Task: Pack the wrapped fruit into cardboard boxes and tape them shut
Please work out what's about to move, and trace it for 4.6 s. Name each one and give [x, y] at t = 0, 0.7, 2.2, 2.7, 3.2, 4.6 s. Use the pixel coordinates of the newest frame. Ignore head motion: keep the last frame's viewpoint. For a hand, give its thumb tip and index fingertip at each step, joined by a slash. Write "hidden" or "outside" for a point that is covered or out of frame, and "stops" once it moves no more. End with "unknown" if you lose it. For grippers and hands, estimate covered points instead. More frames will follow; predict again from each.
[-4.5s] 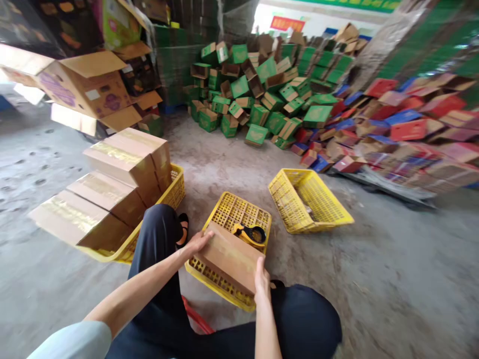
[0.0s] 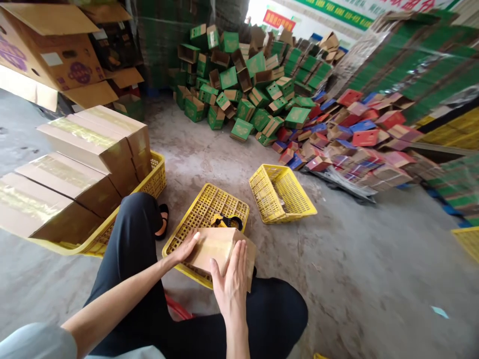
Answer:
small brown taped cardboard box: [219, 254] [211, 245] [209, 245] [208, 244] [209, 241] [204, 241]
left hand: [199, 233]/[201, 228] [191, 254]/[200, 231] [200, 269]/[213, 253] [201, 269]/[211, 247] [202, 275]/[212, 248] [181, 248]/[191, 219]
right hand: [210, 261]/[241, 241] [191, 252]/[205, 228] [220, 235]/[227, 221] [213, 273]/[221, 254] [210, 262]/[224, 242] [182, 260]/[199, 232]

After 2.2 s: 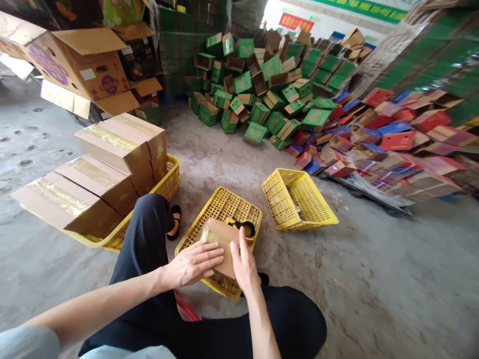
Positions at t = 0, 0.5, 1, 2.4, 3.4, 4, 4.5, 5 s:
left hand: [212, 273]/[226, 258] [213, 273]/[224, 251] [215, 279]/[224, 252] [195, 250]/[204, 222] [213, 274]/[223, 243] [211, 261]/[217, 236] [210, 254]/[209, 228] [211, 237]/[213, 223]
right hand: [233, 240]/[240, 226] [225, 278]/[233, 259] [223, 267]/[236, 247] [195, 262]/[212, 236] [223, 255]/[225, 238] [228, 263]/[242, 246] [227, 263]/[237, 249] [215, 259]/[234, 243]

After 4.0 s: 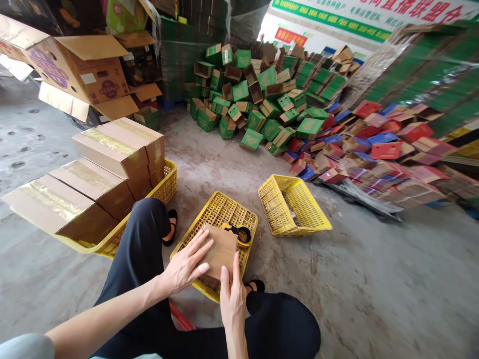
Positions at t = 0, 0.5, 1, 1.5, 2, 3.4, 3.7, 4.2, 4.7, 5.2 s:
small brown taped cardboard box: [218, 252] [215, 255] [222, 259] [207, 256] [209, 257] [219, 257] [219, 258] [220, 255] [218, 254] [217, 258]
left hand: [207, 267]/[213, 241] [205, 259]/[205, 233] [207, 242]/[210, 228] [190, 233]/[181, 226] [189, 242]/[183, 225] [193, 256]/[201, 242] [194, 253]/[200, 239] [203, 258]/[204, 237] [209, 265]/[215, 247] [195, 275]/[203, 251]
right hand: [224, 269]/[237, 252] [223, 269]/[233, 255] [211, 265]/[230, 249] [215, 272]/[229, 264] [233, 274]/[237, 267] [194, 261]/[199, 247] [203, 252]/[205, 240] [234, 265]/[240, 257] [227, 263]/[233, 254] [197, 270]/[205, 253]

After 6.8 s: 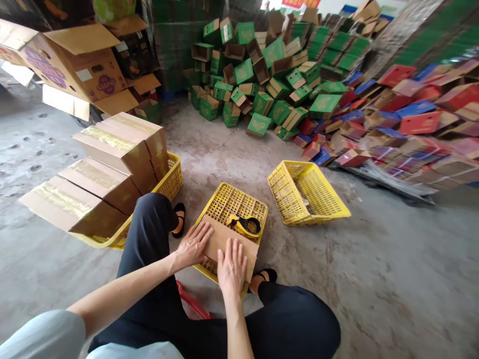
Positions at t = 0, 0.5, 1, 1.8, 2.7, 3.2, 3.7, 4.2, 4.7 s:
small brown taped cardboard box: [227, 247] [226, 250] [225, 249] [237, 264] [232, 242] [237, 251] [240, 249] [240, 250] [238, 247]
left hand: [203, 256]/[212, 230] [206, 268]/[208, 239] [204, 249]/[199, 227] [218, 244]/[220, 238] [217, 243]/[219, 221] [226, 274]/[231, 239] [232, 269]/[240, 239] [227, 279]/[238, 238] [218, 268]/[232, 246]
right hand: [222, 251]/[231, 240] [209, 256]/[218, 243] [249, 267]/[254, 260] [223, 276]/[252, 257] [241, 247]/[249, 234] [250, 257]/[258, 245] [245, 274]/[253, 254] [231, 267]/[244, 245] [226, 270]/[235, 248]

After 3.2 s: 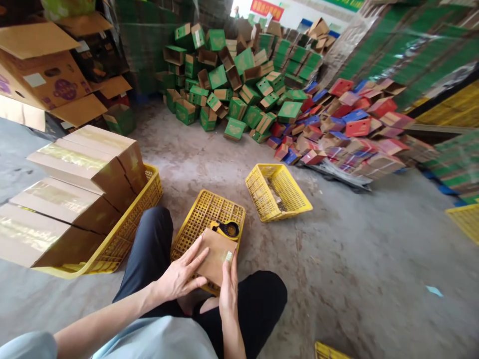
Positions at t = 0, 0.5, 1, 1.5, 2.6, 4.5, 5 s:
small brown taped cardboard box: [216, 258] [218, 257] [218, 258] [216, 255] [216, 252] [207, 255] [193, 242]
left hand: [206, 282]/[209, 250] [211, 277]/[217, 248] [207, 286]/[215, 248] [199, 277]/[211, 256] [192, 273]/[200, 256] [192, 253]/[195, 235] [176, 233]/[181, 225]
right hand: [228, 263]/[235, 249] [223, 278]/[230, 259] [210, 275]/[221, 253] [206, 278]/[213, 257] [198, 252]/[198, 234] unknown

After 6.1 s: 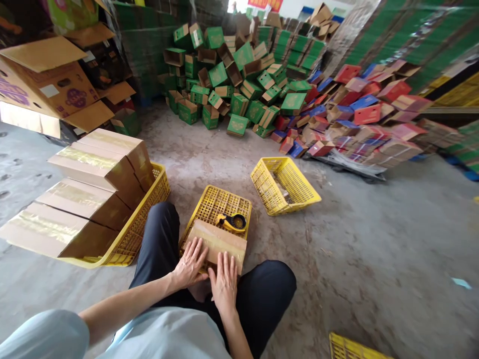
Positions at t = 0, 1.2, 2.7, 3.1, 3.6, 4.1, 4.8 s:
left hand: [210, 275]/[208, 248] [211, 242]/[212, 225] [215, 243]/[221, 230] [200, 236]/[203, 224] [198, 232]/[201, 222] [209, 254]/[209, 237] [201, 244]/[202, 230]
right hand: [211, 268]/[219, 253] [219, 261]/[228, 247] [222, 243]/[227, 231] [212, 257]/[220, 242] [203, 240]/[206, 226] [226, 263]/[237, 251] [231, 262]/[240, 252]

